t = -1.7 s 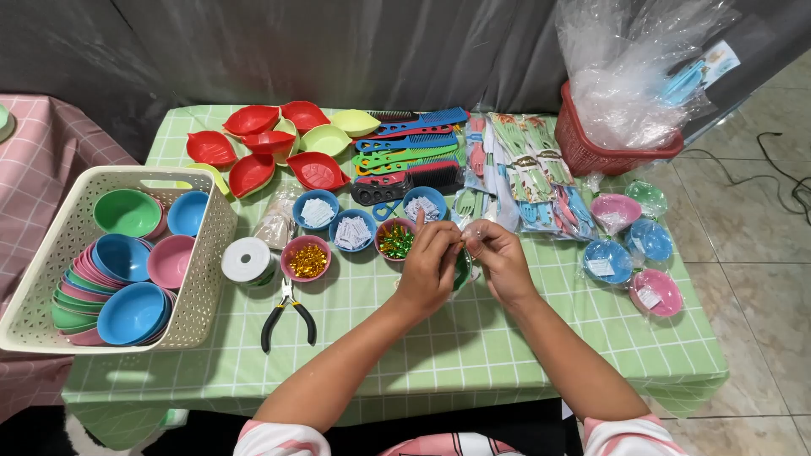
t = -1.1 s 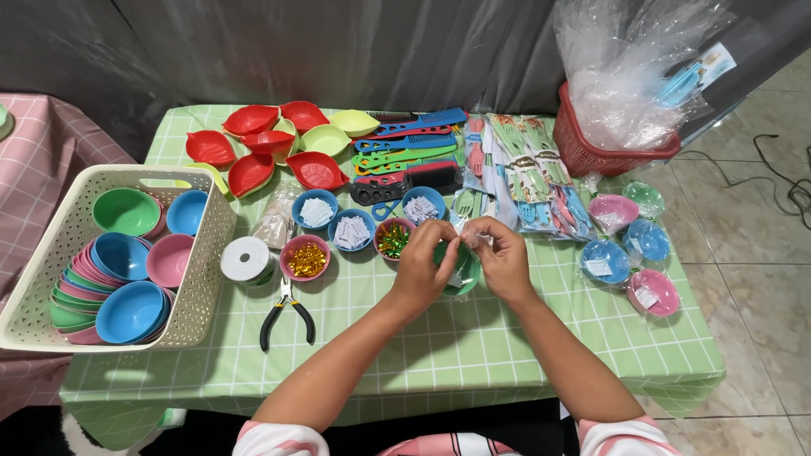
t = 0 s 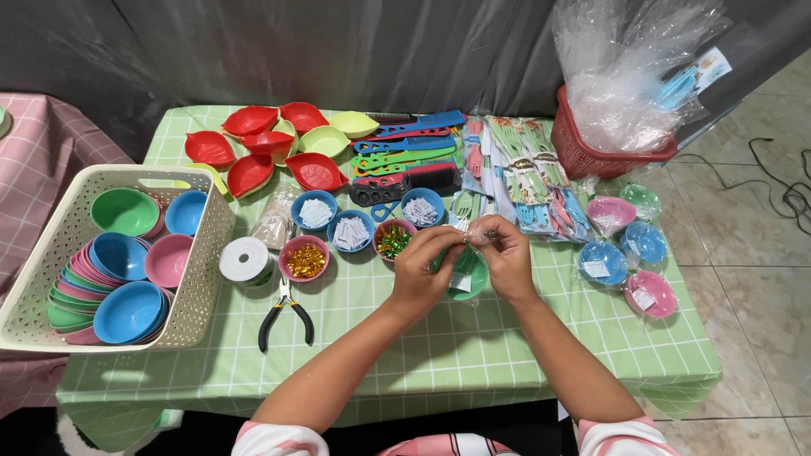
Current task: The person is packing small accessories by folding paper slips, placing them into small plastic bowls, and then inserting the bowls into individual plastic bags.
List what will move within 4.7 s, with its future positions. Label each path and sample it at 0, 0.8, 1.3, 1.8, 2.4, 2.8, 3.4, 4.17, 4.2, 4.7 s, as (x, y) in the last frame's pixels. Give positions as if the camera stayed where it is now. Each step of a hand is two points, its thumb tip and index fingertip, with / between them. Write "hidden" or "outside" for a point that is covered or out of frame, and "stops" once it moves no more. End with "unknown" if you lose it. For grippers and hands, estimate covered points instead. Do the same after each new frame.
green bowl in clear bag: (464, 272) (466, 272) (458, 270) (454, 273) (467, 272) (569, 274) (606, 303) stops
clear plastic bag: hidden hidden hidden hidden hidden hidden hidden (656, 90) (656, 92) (485, 188)
left hand: (460, 243)/(466, 239) (462, 250)/(468, 250) (462, 241)/(459, 240) (451, 236)/(451, 231) (459, 241)/(458, 240) (469, 256)/(456, 216) (431, 246)/(423, 225) (427, 246)/(419, 227) (427, 245)/(419, 226) (447, 241)/(436, 203)
right hand: (471, 232)/(476, 237) (473, 228)/(476, 232) (468, 230)/(471, 239) (463, 234)/(467, 241) (475, 227)/(462, 218) (574, 275)/(585, 243) (657, 232)/(661, 225) (673, 95)/(667, 94) (679, 92)/(672, 91) (523, 170)/(524, 169)

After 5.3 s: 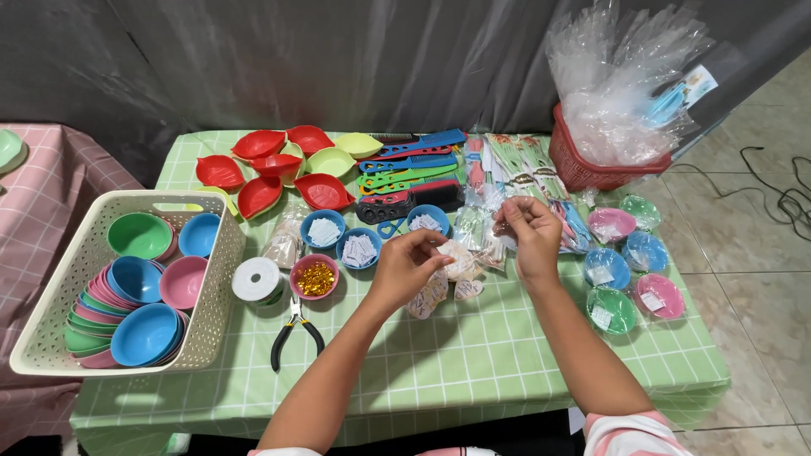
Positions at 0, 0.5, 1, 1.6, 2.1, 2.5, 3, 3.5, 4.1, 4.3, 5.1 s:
small blue plastic bowl: (136, 280) (136, 280) (136, 280) (136, 280) (136, 280) (109, 271) (124, 278) (339, 206) (452, 226) (447, 227) (449, 243)
clear plastic bag: (479, 228) (449, 290) (477, 305) (471, 317) (466, 284) (463, 293) (466, 290) (456, 297) (479, 299) (476, 293) (456, 295)
left hand: (451, 261)/(446, 242) (447, 250)/(443, 251) (448, 255)/(451, 259) (456, 299)/(452, 280) (212, 238)/(218, 212) (146, 289)/(154, 281) (88, 299)/(105, 302) (326, 239)/(352, 220) (451, 261)/(459, 245) (447, 255)/(453, 250) (439, 250)/(431, 226)
right hand: (509, 201)/(507, 206) (463, 250)/(463, 246) (474, 252)/(478, 258) (466, 266)/(461, 263) (489, 245)/(487, 245) (487, 247)/(489, 250) (487, 249)/(488, 251) (479, 257)/(473, 265) (472, 248)/(470, 230) (468, 240)/(471, 217) (467, 240)/(456, 215)

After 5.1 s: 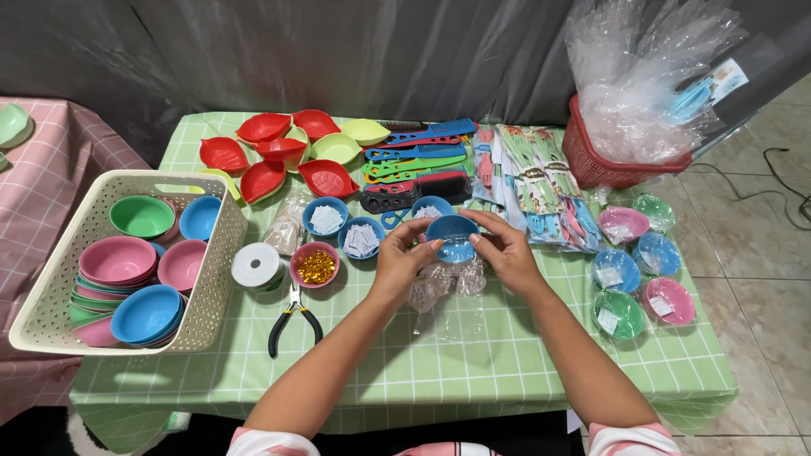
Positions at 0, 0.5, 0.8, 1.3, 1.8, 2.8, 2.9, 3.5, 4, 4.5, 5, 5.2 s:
small blue plastic bowl: (452, 238) (458, 231) (456, 237) (458, 236) (446, 250) (443, 247) (446, 246) (452, 263) (456, 285) (448, 311) (445, 303) (446, 288)
white paper slip: hidden hidden hidden hidden (428, 227) (448, 252) (445, 250) (450, 266) (455, 290) (441, 310) (439, 304) (445, 290)
left hand: (442, 244)/(435, 219) (342, 209)/(344, 201) (320, 214)/(321, 213) (315, 196)/(316, 190) (418, 224)/(414, 209) (443, 244)/(443, 243) (432, 238)/(436, 232) (444, 237)/(441, 234) (439, 229)/(434, 237) (437, 234)/(436, 241) (431, 230)/(425, 214) (454, 246)/(457, 242)
right hand: (471, 235)/(462, 209) (480, 224)/(471, 202) (477, 226)/(467, 207) (479, 224)/(469, 205) (463, 238)/(452, 219) (462, 245)/(455, 225) (464, 237)/(457, 216) (462, 238)/(458, 237) (472, 244)/(468, 258) (456, 280)/(464, 279) (459, 260)/(464, 262) (471, 248)/(477, 253)

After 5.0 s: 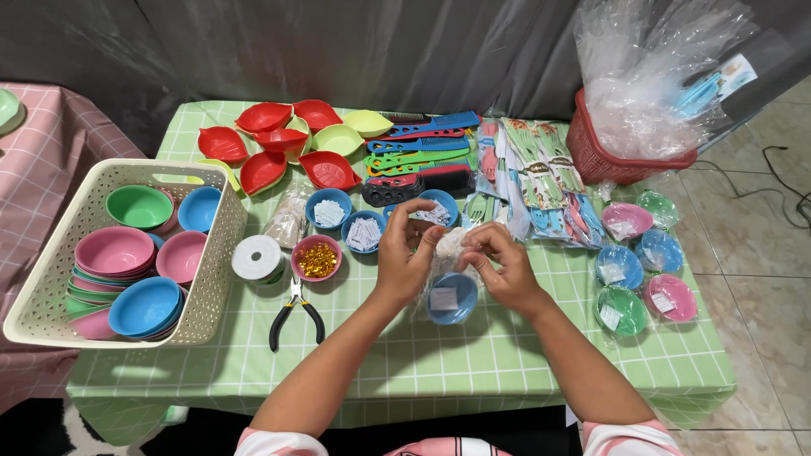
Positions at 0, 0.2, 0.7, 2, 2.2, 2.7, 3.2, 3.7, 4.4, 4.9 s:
small blue plastic bowl: (451, 298) (452, 283) (454, 262) (456, 261) (457, 265) (460, 270) (461, 279) (461, 283) (459, 269) (467, 283)
clear plastic bag: (450, 286) (453, 274) (459, 254) (447, 251) (449, 254) (452, 258) (454, 264) (454, 269) (455, 260) (462, 270)
white paper slip: (444, 299) (449, 284) (457, 271) (455, 267) (455, 272) (459, 275) (464, 284) (461, 289) (460, 271) (468, 290)
left hand: (436, 223)/(430, 208) (459, 240)/(461, 236) (457, 242)/(452, 233) (457, 239)/(449, 217) (459, 242)/(455, 227) (465, 245)/(463, 236) (465, 246)/(467, 236) (444, 227)/(445, 219) (457, 240)/(454, 234) (461, 245)/(462, 236)
right hand: (464, 254)/(469, 256) (476, 242)/(482, 248) (515, 230)/(541, 175) (465, 250)/(456, 230) (468, 239)/(454, 226) (473, 236)/(456, 235) (471, 239)/(448, 252) (459, 251)/(454, 263) (467, 239)/(459, 247) (462, 258)/(459, 261)

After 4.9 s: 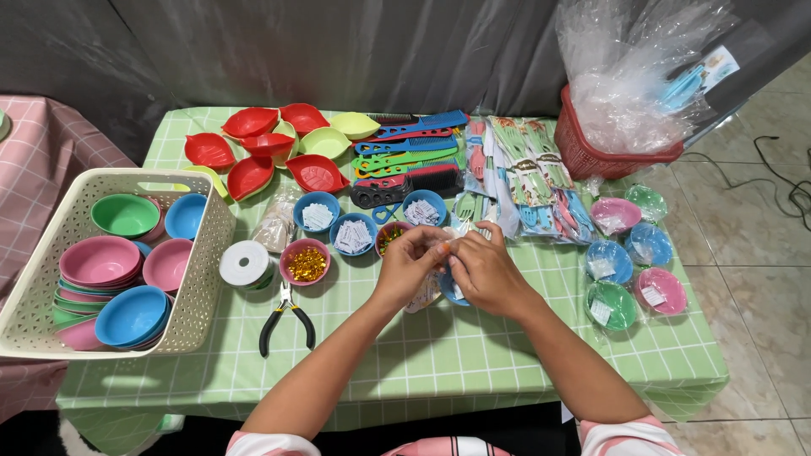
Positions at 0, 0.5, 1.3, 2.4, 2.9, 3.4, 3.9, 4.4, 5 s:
small blue plastic bowl: (456, 282) (452, 282) (459, 299) (442, 275) (460, 287) (473, 271) (456, 273) (445, 262) (457, 272)
clear plastic bag: (451, 270) (451, 273) (456, 292) (440, 266) (456, 277) (470, 263) (454, 264) (443, 256) (456, 266)
white paper slip: (457, 290) (451, 289) (460, 308) hidden (457, 294) (468, 277) (451, 279) (444, 266) (451, 276)
green twist tie: hidden hidden hidden hidden hidden hidden (415, 234) (432, 242) (441, 242)
left hand: (449, 244)/(450, 236) (445, 243)/(444, 242) (441, 262)/(438, 259) (432, 239)/(437, 241) (439, 243)/(439, 226) (400, 243)/(399, 241) (414, 236)/(417, 229) (433, 238)/(435, 240) (429, 241)/(438, 238)
right hand: (451, 258)/(448, 261) (454, 247)/(433, 255) (447, 266)/(427, 264) (430, 263)/(440, 268) (452, 255)/(447, 267) (467, 235)/(460, 247) (453, 237)/(447, 243) (441, 250)/(434, 250) (456, 237)/(446, 247)

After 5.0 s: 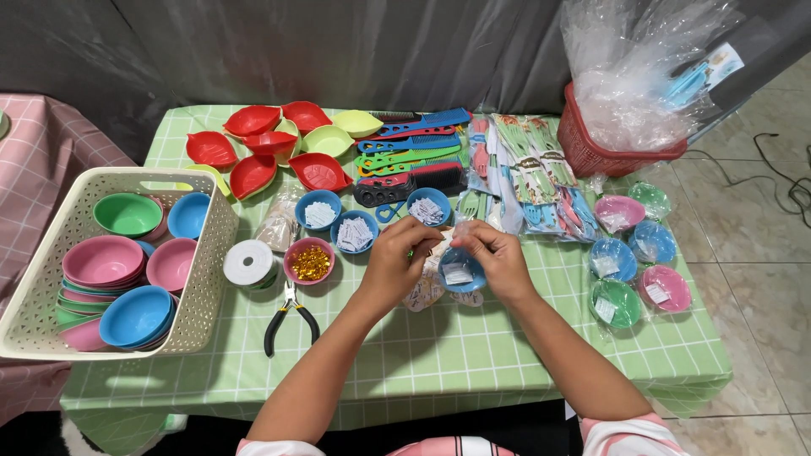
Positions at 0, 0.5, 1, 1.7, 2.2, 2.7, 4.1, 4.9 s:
small blue plastic bowl: (463, 270) (465, 275) (459, 268) (462, 271) (466, 276) (463, 290) (459, 286) (462, 292)
clear plastic bag: (461, 263) (463, 268) (455, 264) (460, 267) (465, 271) (460, 282) (457, 278) (460, 284)
white paper slip: (456, 274) (463, 281) hidden hidden (464, 282) (460, 299) stops
green twist tie: (446, 239) (449, 244) (447, 252) (448, 259) (455, 243) (447, 257) (453, 255) (453, 265)
left hand: (435, 239)/(443, 236) (438, 242)/(446, 241) (442, 253)/(447, 254) (453, 259)/(458, 261) (439, 247)/(451, 243) (444, 261)/(460, 251) (453, 262)/(451, 254) (456, 272)/(453, 264)
right hand: (461, 235)/(451, 245) (454, 238)/(451, 239) (458, 245)/(450, 251) (461, 240)/(461, 249) (460, 237)/(461, 245) (446, 255)/(448, 252) (460, 255)/(460, 232) (450, 273)/(454, 249)

